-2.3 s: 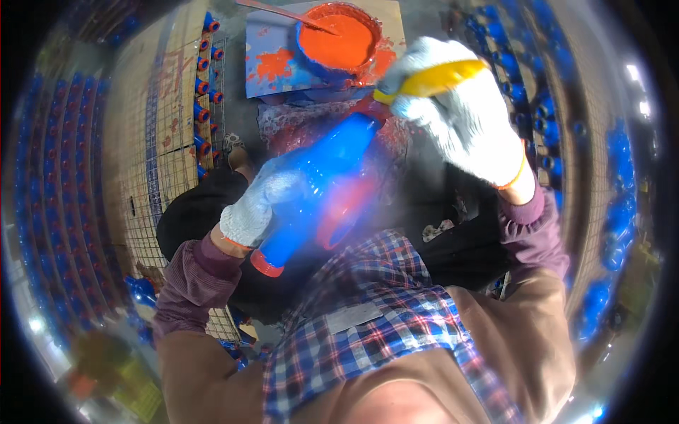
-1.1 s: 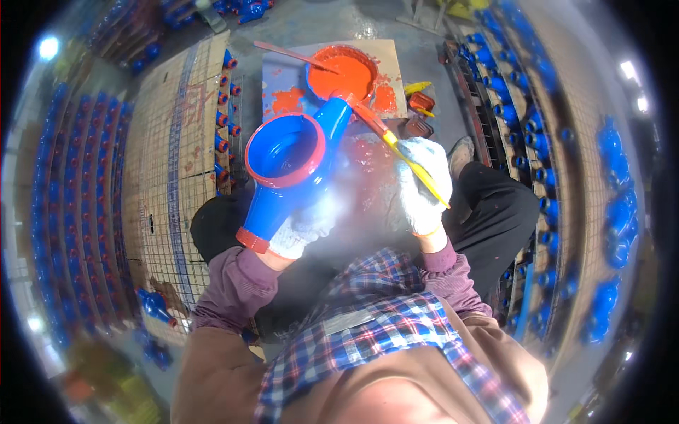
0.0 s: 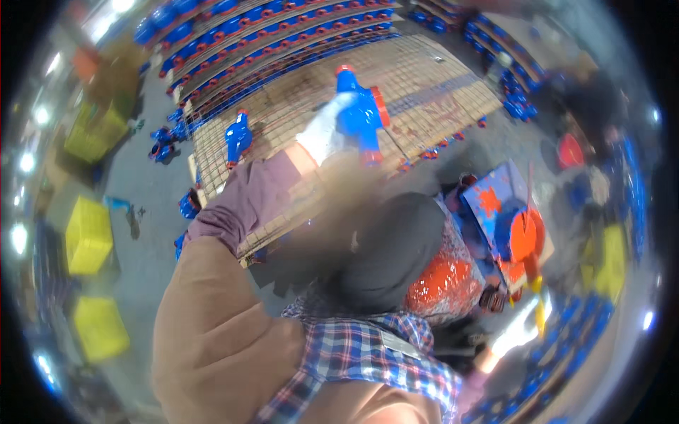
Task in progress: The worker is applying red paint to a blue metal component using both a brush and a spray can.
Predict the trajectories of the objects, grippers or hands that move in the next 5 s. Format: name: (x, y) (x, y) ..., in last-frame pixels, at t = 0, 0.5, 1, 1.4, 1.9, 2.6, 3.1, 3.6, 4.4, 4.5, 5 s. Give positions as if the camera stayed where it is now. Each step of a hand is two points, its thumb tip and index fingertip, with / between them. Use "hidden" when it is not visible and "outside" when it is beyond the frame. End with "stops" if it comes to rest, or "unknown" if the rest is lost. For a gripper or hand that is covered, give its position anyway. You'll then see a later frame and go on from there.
blue metal valve body: (361, 112) (296, 129) (267, 127) (268, 119) hidden hidden hidden (318, 95) stops
blue metal valve body: outside outside outside outside outside outside (560, 421) (528, 322) (499, 216) (487, 215) (477, 223)
yellow-handled paintbrush: (538, 291) (525, 266) (513, 253) (515, 248) (560, 289) outside hidden (601, 313) (534, 283) (541, 278) (539, 241)
left hand: (353, 94)/(364, 99) (280, 134)/(304, 120) (262, 124)/(279, 127) (264, 102)/(281, 101) (349, 153)/(360, 129) (423, 150)/(439, 134) (477, 149)/(495, 134) (542, 287)/(536, 305) (494, 191)/(495, 210) (478, 172)/(490, 205) (460, 177)/(470, 201)
right hand: (535, 297)/(542, 290) (522, 263)/(529, 256) (511, 255)/(518, 248) (510, 248)/(519, 236) (548, 295)/(533, 299) outside (567, 420)/(576, 415) (578, 332)/(588, 322) (542, 291)/(537, 283) (545, 281)/(543, 278) (534, 234)/(537, 241)

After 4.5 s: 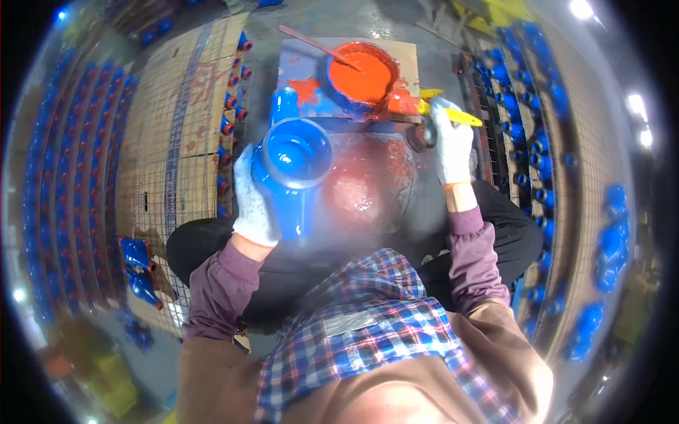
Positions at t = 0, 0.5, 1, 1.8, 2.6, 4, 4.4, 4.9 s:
blue metal valve body: (292, 167) (296, 183) (309, 187) (359, 200) (341, 174) (347, 197) (354, 198) (354, 195)
yellow-handled paintbrush: (430, 108) (390, 78) (425, 111) (412, 142) (409, 194) (395, 122) (393, 132) (426, 187)
left hand: (243, 147)/(294, 140) (241, 169)/(280, 158) (332, 219)/(314, 165) (340, 229)/(366, 225) (307, 147)/(334, 143) (331, 238)/(347, 234) (333, 241)/(351, 244) (348, 218)/(360, 187)
right hand: (437, 108)/(433, 104) (377, 81)/(389, 80) (438, 105)/(427, 110) (417, 138)/(416, 124) (411, 214)/(408, 199) (390, 119)/(396, 108) (393, 121)/(394, 120) (416, 193)/(422, 173)

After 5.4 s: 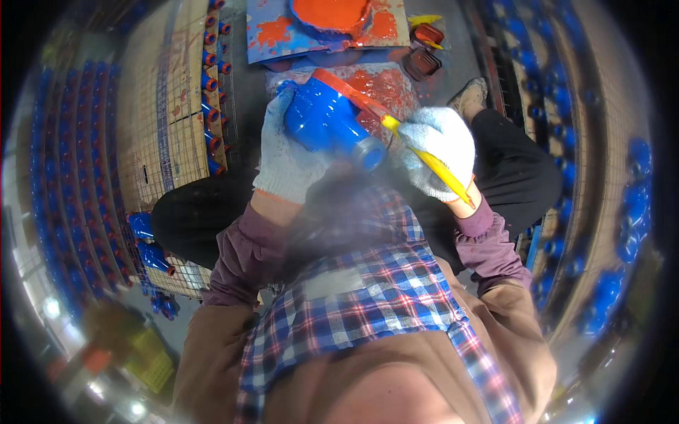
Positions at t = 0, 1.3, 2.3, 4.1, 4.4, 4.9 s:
blue metal valve body: (324, 117) (316, 121) (311, 132) (319, 160) (305, 144) (325, 145)
yellow-handled paintbrush: (397, 128) (383, 56) (422, 83) (423, 96) (421, 82) (450, 97)
left hand: (283, 92)/(316, 84) (314, 150)/(310, 98) (308, 119)/(337, 105) (311, 135)/(319, 123) (304, 128)/(355, 121) (300, 181)/(310, 96)
right hand: (398, 151)/(392, 127) (372, 57)/(381, 50) (428, 95)/(431, 74) (427, 100)/(428, 85) (428, 93)/(426, 74) (459, 108)/(460, 88)

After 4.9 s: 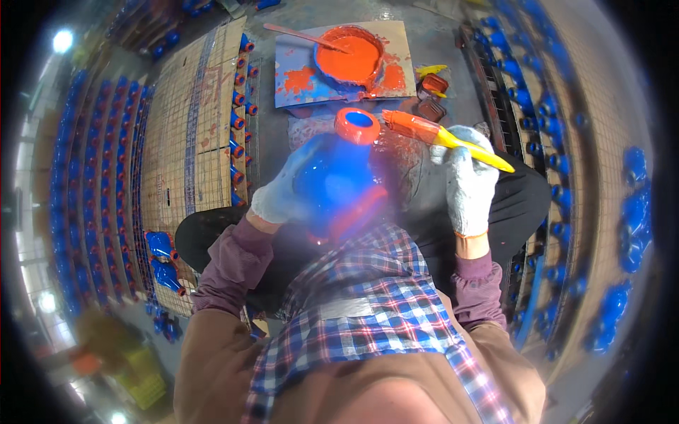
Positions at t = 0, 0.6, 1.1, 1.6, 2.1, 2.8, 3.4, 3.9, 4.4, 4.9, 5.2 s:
blue metal valve body: (339, 182) (337, 166) (340, 171) (332, 194) (331, 160) (306, 128) (314, 128) (317, 124) (292, 104) (140, 128) (147, 182)
yellow-handled paintbrush: (446, 139) (452, 126) (416, 148) (412, 159) (421, 137) (429, 172) (375, 197) (400, 184) (435, 165) (381, 92) (362, 90)
left hand: (317, 209)/(329, 140) (335, 190)/(341, 138) (333, 191)/(349, 149) (346, 188)/(345, 161) (293, 127)/(355, 139) (266, 108)/(286, 103) (279, 113)/(304, 110) (279, 110)/(306, 105) (266, 100)/(255, 93) (112, 138)/(131, 120) (128, 178)/(136, 173)
right hand: (453, 148)/(454, 131) (458, 123)/(459, 114) (398, 155)/(407, 144) (412, 164)/(415, 150) (429, 145)/(433, 130) (430, 180)/(442, 167) (384, 218)/(377, 202) (399, 197)/(402, 184) (435, 173)/(446, 159) (384, 99)/(362, 79) (364, 87)/(341, 67)

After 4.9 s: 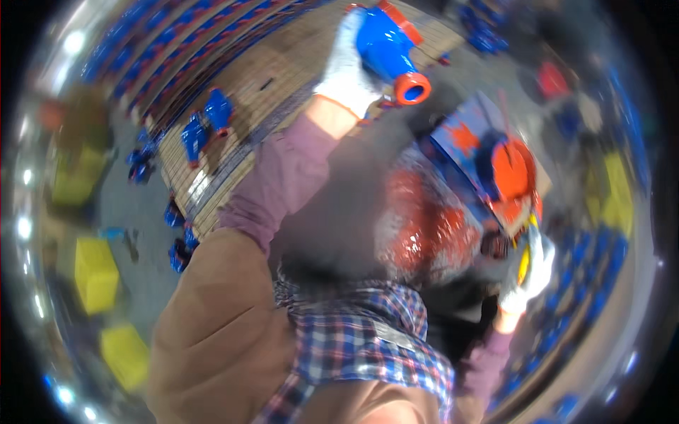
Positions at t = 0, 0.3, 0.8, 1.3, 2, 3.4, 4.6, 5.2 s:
blue metal valve body: (384, 45) (294, 67) (248, 85) (236, 81) stops
yellow-handled paintbrush: (529, 238) (515, 219) (508, 212) (505, 201) (494, 211) (464, 180) (477, 196) (467, 197)
paint-coated stirring stick: (505, 127) (505, 127) (505, 127) (505, 127) (505, 127) (525, 156) (530, 148) (530, 148)
left hand: (354, 14)/(378, 26) (287, 45)/(291, 49) (261, 77)/(232, 73) (264, 65)/(251, 63) (495, 222)/(494, 230) (461, 208)/(457, 212) (471, 220)/(471, 229) (464, 213)/(455, 215)
right hand: (523, 240)/(533, 224) (516, 217)/(521, 195) (506, 222)/(510, 203) (499, 212)/(503, 188) (494, 221)/(497, 199) (532, 134)/(534, 139) (549, 155)/(553, 155) (478, 267)/(504, 268)

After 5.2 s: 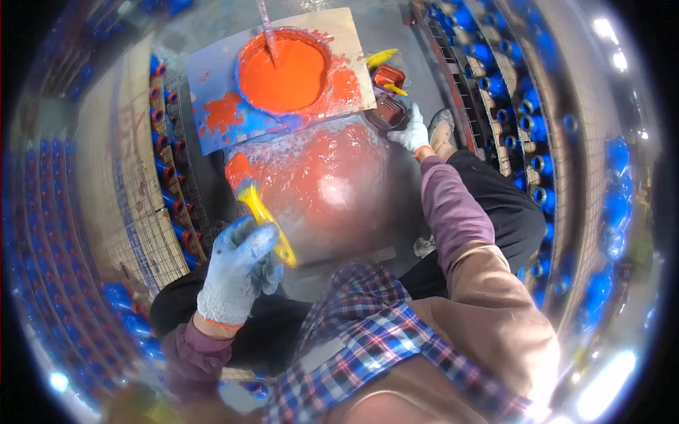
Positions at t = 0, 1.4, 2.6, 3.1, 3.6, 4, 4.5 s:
yellow-handled paintbrush: (256, 205) (240, 210) (259, 204) (277, 196) (281, 199) (300, 194) (602, 141)
small dark square container: (386, 112) (324, 42) (407, 119) (379, 113) stops
left hand: (268, 232)/(273, 226) (261, 235)/(269, 231) (275, 232)/(283, 225) (291, 217)/(297, 220) (290, 234)/(295, 232) (301, 230)/(309, 231) (283, 212)/(293, 208)
right hand: (390, 133)/(413, 104) (348, 51)/(328, 14) (402, 136)/(427, 104) (376, 128)/(401, 104) (341, 202)/(329, 174) (310, 218)/(273, 209) (592, 152)/(591, 137)

